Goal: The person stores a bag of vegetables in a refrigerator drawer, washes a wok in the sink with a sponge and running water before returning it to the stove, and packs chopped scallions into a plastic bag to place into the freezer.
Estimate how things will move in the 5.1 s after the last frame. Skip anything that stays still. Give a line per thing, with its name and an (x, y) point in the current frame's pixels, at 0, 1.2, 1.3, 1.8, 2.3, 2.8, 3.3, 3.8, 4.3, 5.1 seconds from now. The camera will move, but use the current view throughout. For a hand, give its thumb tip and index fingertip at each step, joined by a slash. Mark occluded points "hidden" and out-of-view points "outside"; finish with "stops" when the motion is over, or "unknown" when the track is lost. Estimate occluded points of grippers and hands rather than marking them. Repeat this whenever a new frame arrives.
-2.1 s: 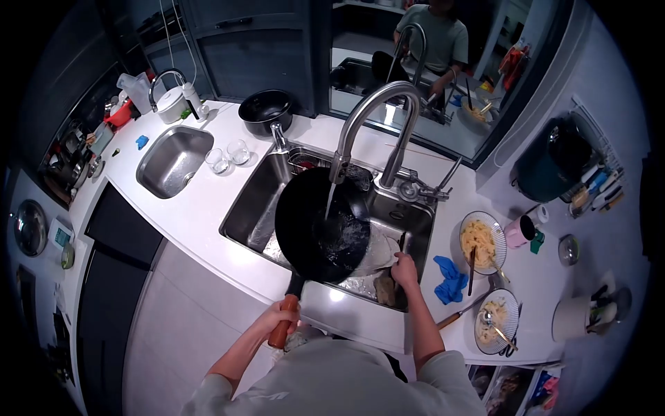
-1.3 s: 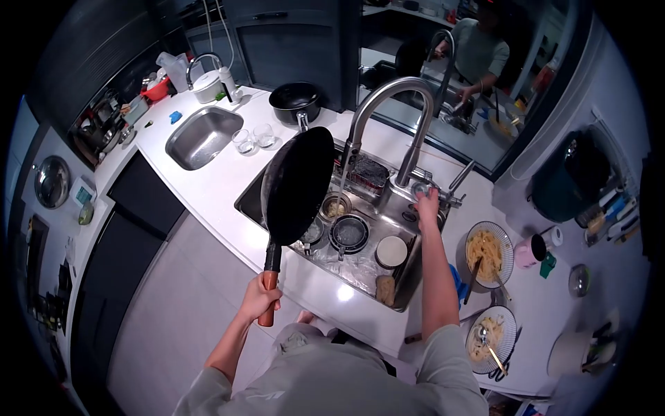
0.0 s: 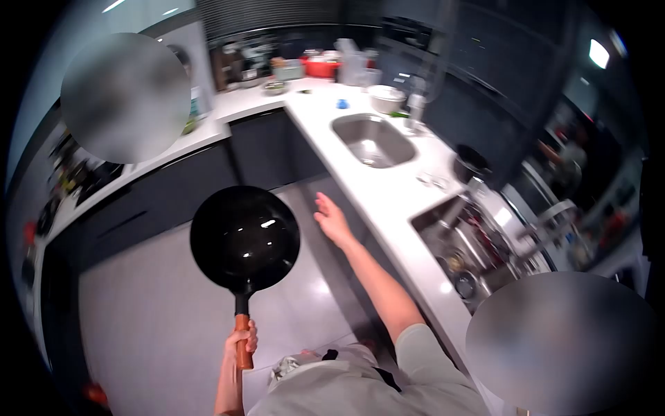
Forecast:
black wok with wooden handle: (245, 239) (128, 217) (125, 212) (115, 193) (114, 172) (119, 162) stops
left hand: (247, 333)/(250, 324) (130, 239)/(133, 237) (125, 233)/(127, 232) (100, 201)/(103, 200) (100, 175)/(103, 175) (102, 165)/(104, 165) (101, 163)/(103, 164) (101, 165)/(106, 165) (118, 167)/(121, 165) (169, 146)/(173, 148)
right hand: (317, 215)/(319, 193) (142, 185)/(140, 177) (138, 182)/(136, 175) (120, 168)/(122, 166) (120, 149)/(123, 148) (124, 144)/(123, 143) (125, 144)/(125, 143) (126, 144)/(130, 140) (142, 141)/(147, 137) (189, 158)/(197, 156)

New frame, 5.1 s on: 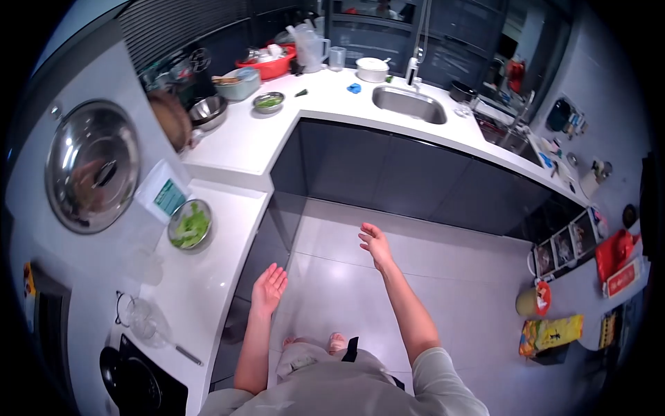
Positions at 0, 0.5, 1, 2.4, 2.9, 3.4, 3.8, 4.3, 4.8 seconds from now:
left hand: (267, 270)/(275, 265) (405, 208)/(411, 211) (499, 307)/(499, 315) unknown
right hand: (364, 236)/(363, 224) (465, 253)/(468, 248) (491, 380)/(495, 380) unknown

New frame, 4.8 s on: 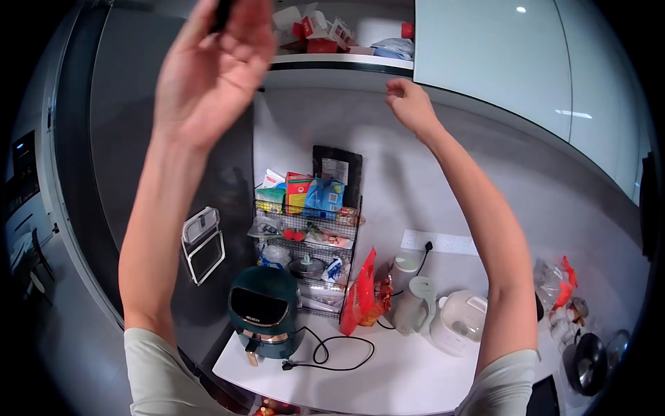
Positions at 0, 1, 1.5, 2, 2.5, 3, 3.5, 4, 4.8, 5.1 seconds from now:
pale glass cabinet door: (222, 12) (109, 57) stops
clear zip bag with white label: hidden hidden hidden hidden hidden (278, 32) (235, 28) (205, 138) (182, 170) (198, 135)
folded clear zip bag: hidden hidden hidden hidden hidden hidden hidden hidden (273, 113) (308, 12)
left hand: (203, 9)/(228, 5) (46, 104)/(46, 109) (62, 96)/(73, 93) (266, 48)/(272, 41) (281, 47)/(284, 44) (273, 27)/(272, 24) (194, 20)/(196, 23) (169, 125)/(171, 136) (144, 148)/(154, 151) (165, 107)/(174, 107)
right hand: (391, 96)/(391, 85) (305, 62)/(304, 55) (284, 23)/(287, 22) (292, 33)/(292, 29) (300, 32)/(297, 29) (298, 38)/(297, 32) (282, 35)/(277, 27) (238, 114)/(216, 138) (293, 117)/(292, 104) (330, 10)/outside

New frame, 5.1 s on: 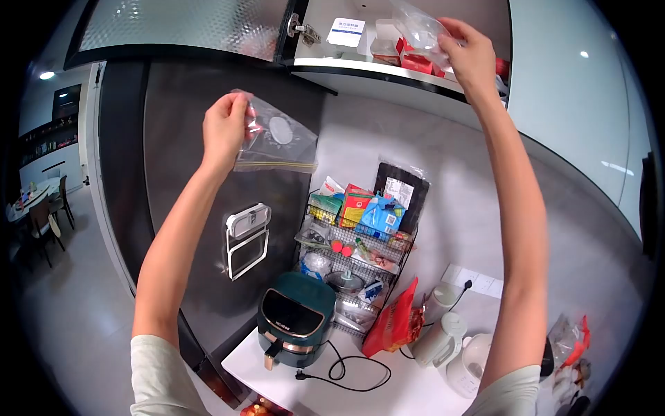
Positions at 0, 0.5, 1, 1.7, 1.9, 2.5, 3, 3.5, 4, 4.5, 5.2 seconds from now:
pale glass cabinet door: (182, 26) (182, 26) (182, 26) (221, 32) (246, 29) (423, 51) (412, 60) (412, 63) (437, 63) (437, 63) hidden
clear zip bag with white label: (277, 135) (292, 139) (242, 117) (257, 106) (299, 126) (407, 163) (389, 162) (386, 165) (453, 338) hidden hidden
left hand: (244, 96)/(254, 98) (269, 97)/(276, 107) (212, 82)/(198, 76) (220, 50)/(208, 42) (273, 50)/(244, 33) (400, 103)/(378, 60) (393, 115)/(397, 76) (390, 117)/(399, 77) (462, 310)/(466, 303) unknown
right hand: (445, 37)/(440, 23) (387, 2)/(384, 2) (361, 14)/(379, 20) (364, 53)/(364, 34) (362, 68)/(360, 35) (536, 92)/(513, 99) (508, 111)/(524, 112) (502, 112)/(518, 118) (494, 340)/(506, 319) unknown

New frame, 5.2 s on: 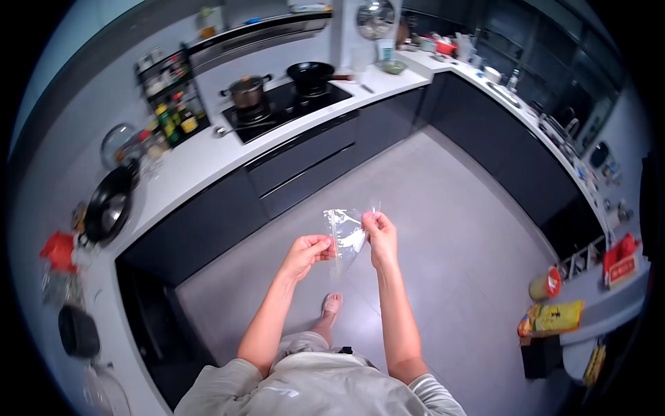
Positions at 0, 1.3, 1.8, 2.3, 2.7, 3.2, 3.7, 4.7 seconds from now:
clear zip bag with white label: (347, 233) (483, 127) (469, 93) (457, 76) (457, 67) (449, 62) (443, 60) (441, 64)
left hand: (327, 240)/(335, 241) (482, 120)/(482, 124) (467, 85)/(467, 86) (458, 74)/(458, 76) (454, 66)/(455, 68) (446, 60)/(444, 58) (439, 59)/(438, 58) (436, 60)/(435, 60)
right hand: (365, 214)/(363, 217) (485, 122)/(484, 123) (470, 88)/(469, 88) (459, 74)/(459, 75) (462, 66)/(463, 68) (450, 59)/(450, 60) stops

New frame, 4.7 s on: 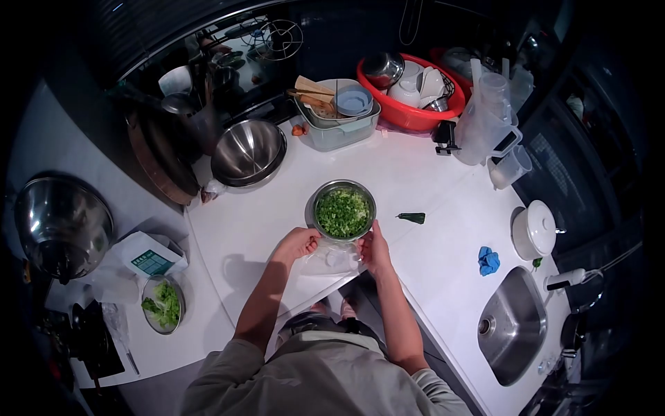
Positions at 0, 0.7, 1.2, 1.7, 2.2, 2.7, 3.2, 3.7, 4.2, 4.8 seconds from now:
clear zip bag with white label: (332, 257) (343, 250) (349, 241) (349, 246) (344, 228) (335, 223) (340, 216) stops
steel bowl of chopped scallions: (344, 210) (346, 200) (356, 190) (355, 194) (347, 186) (335, 185) (340, 177) stops
left hand: (319, 233)/(315, 236) (322, 225)/(324, 225) (328, 217)/(331, 218) (330, 214)/(331, 212) (322, 210)/(324, 203) (312, 209)/(311, 202) (311, 200)/(309, 195) (316, 195)/(310, 185) (317, 190)/(307, 180) (315, 194)/(305, 186)
right hand: (366, 225)/(361, 234) (370, 219)/(376, 215) (386, 207)/(390, 204) (384, 209)/(388, 203) (378, 197)/(382, 189) (366, 193)/(369, 185) (372, 187)/(374, 181) (375, 184)/(376, 180) (372, 180)/(373, 177) (371, 187)/(373, 179)

